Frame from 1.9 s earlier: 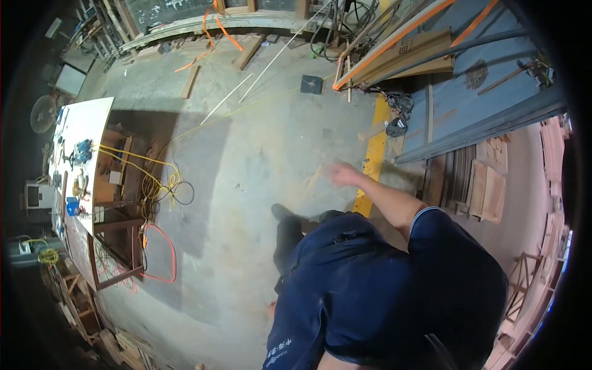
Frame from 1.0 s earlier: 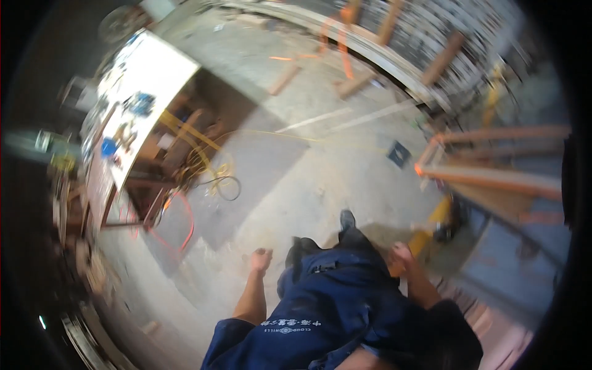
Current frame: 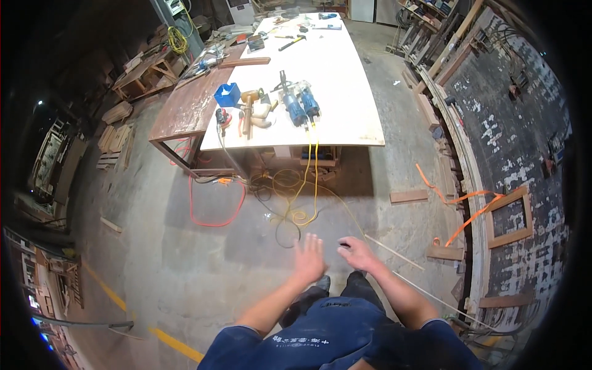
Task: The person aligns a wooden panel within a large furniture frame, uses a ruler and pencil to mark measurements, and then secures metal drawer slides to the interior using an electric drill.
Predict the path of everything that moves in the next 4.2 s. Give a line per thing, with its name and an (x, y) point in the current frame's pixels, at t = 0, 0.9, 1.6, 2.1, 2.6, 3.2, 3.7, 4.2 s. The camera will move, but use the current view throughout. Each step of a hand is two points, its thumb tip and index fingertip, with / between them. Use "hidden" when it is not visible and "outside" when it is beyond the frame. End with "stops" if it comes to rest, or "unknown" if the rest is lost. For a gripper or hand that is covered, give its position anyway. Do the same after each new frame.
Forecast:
left hand: (326, 263)/(318, 240) (361, 215)/(349, 201) (258, 238)/(249, 228) (194, 239)/(191, 235) (153, 209)/(152, 207) (128, 178)/(130, 176) (120, 150)/(122, 149) (119, 129)/(121, 128)
right hand: (341, 250)/(341, 243) (345, 201)/(347, 202) (229, 235)/(234, 234) (178, 244)/(183, 243) (137, 209)/(141, 210) (117, 175)/(120, 176) (110, 147)/(113, 148) (113, 129)/(114, 129)

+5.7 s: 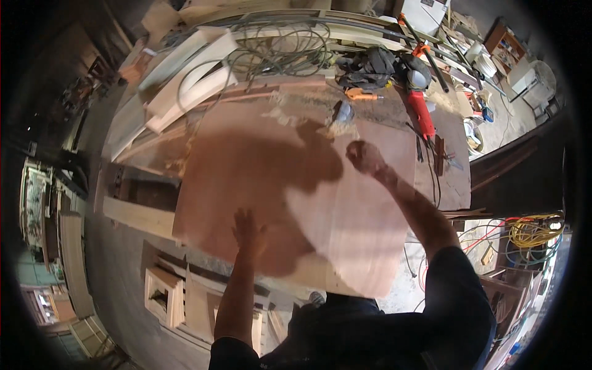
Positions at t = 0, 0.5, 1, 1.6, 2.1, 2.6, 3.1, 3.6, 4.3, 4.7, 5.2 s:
pale wooden strip: (296, 71) (296, 71) (302, 77) (399, 171) (407, 304) outside outside hidden hidden hidden hidden
left hand: (266, 228)/(251, 211) (262, 210)/(245, 194) (263, 210)/(245, 196) (265, 211)/(256, 193) (407, 317)/(405, 315) outside unknown
right hand: (349, 154)/(348, 151) (338, 79)/(339, 74) (352, 79)/(350, 71) (408, 244)/(409, 247) (374, 351)/(379, 348) outside outside unknown

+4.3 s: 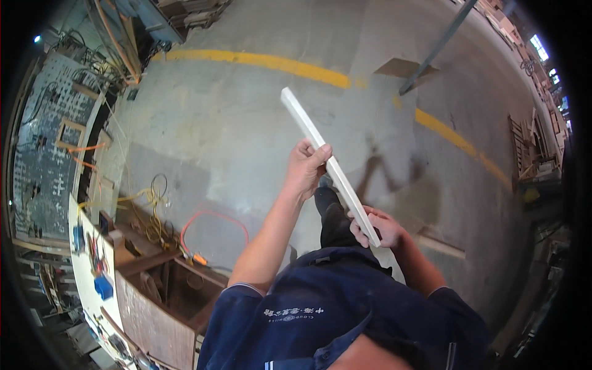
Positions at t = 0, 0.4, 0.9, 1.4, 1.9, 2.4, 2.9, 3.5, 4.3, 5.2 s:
pale wooden strip: (331, 166) (297, 41) outside outside outside outside outside outside outside outside
left hand: (327, 145)/(326, 141) (276, 20)/(286, 24) outside outside outside outside outside outside outside outside
right hand: (367, 215)/(353, 217) (325, 54)/(322, 64) outside outside outside outside outside outside outside outside

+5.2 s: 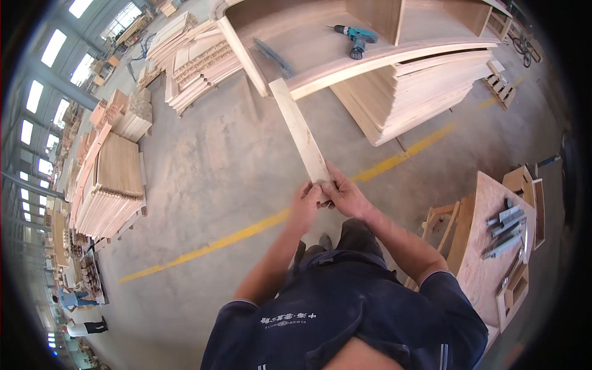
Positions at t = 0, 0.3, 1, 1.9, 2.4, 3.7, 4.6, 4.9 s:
pale wooden strip: (302, 137) (286, 106) (264, 69) (264, 68) (263, 70) (269, 71) (265, 64) (264, 63)
metal drawer slide: (273, 57) (273, 57) (272, 47) (275, 52) (270, 60) (258, 64) stops
left hand: (319, 186)/(327, 183) (302, 144)/(309, 143) (271, 99)/(267, 103) (263, 94)/(264, 100) (266, 91)/(265, 99) (272, 103)/(269, 100) (268, 103)/(264, 102) (267, 100)/(261, 99)
right hand: (327, 182)/(327, 164) (316, 109)/(313, 98) (277, 72)/(275, 65) (270, 69)/(270, 58) (266, 58)/(264, 60) (259, 76)/(261, 72) (263, 87)/(258, 75) (261, 85)/(258, 74)

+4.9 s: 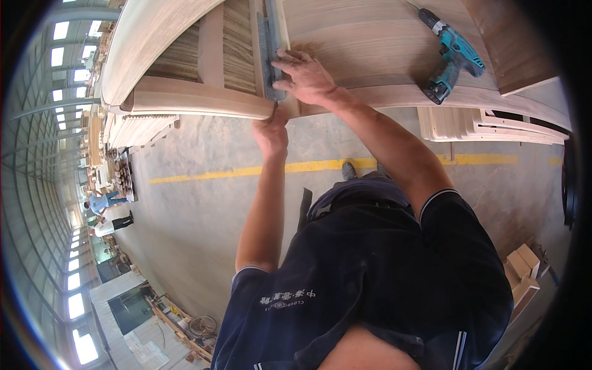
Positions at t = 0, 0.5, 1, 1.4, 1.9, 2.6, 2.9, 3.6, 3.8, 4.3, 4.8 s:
left hand: (281, 107)/(276, 102) (279, 105)/(275, 101) (277, 101)/(274, 101) (275, 101)/(269, 100) (274, 99)/(266, 98) (274, 98)/(265, 98) (275, 97)/(265, 96) (279, 97)/(268, 92) stops
right hand: (276, 85)/(276, 62) (276, 88)/(276, 61) (285, 98)/(282, 59) (284, 98)/(282, 59) (283, 96)/(282, 60) (282, 94)/(280, 60) (283, 80)/(280, 58) (276, 69)/(282, 67) (276, 69)/(285, 68) (274, 61)/(289, 62) (275, 63)/(286, 57)

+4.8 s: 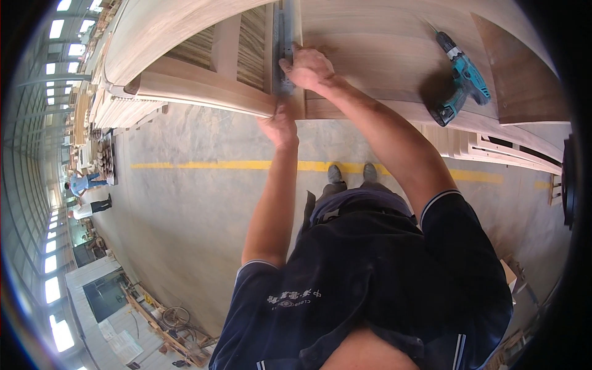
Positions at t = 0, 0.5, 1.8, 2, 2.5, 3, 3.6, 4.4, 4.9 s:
left hand: (281, 96)/(273, 90) (281, 94)/(273, 90) (279, 94)/(273, 89) (280, 95)/(274, 90) (282, 95)/(273, 87) (281, 95)/(273, 89) (286, 99)/(274, 92) (280, 105)/(274, 104) (279, 102)/(276, 102)
right hand: (284, 60)/(294, 55) (286, 63)/(297, 53) (388, 165)/(385, 156) (386, 165)/(385, 155) (384, 163)/(381, 154) (489, 140)/(495, 128) (497, 138)/(499, 125) (293, 78)/(303, 74) (283, 82)/(292, 71)

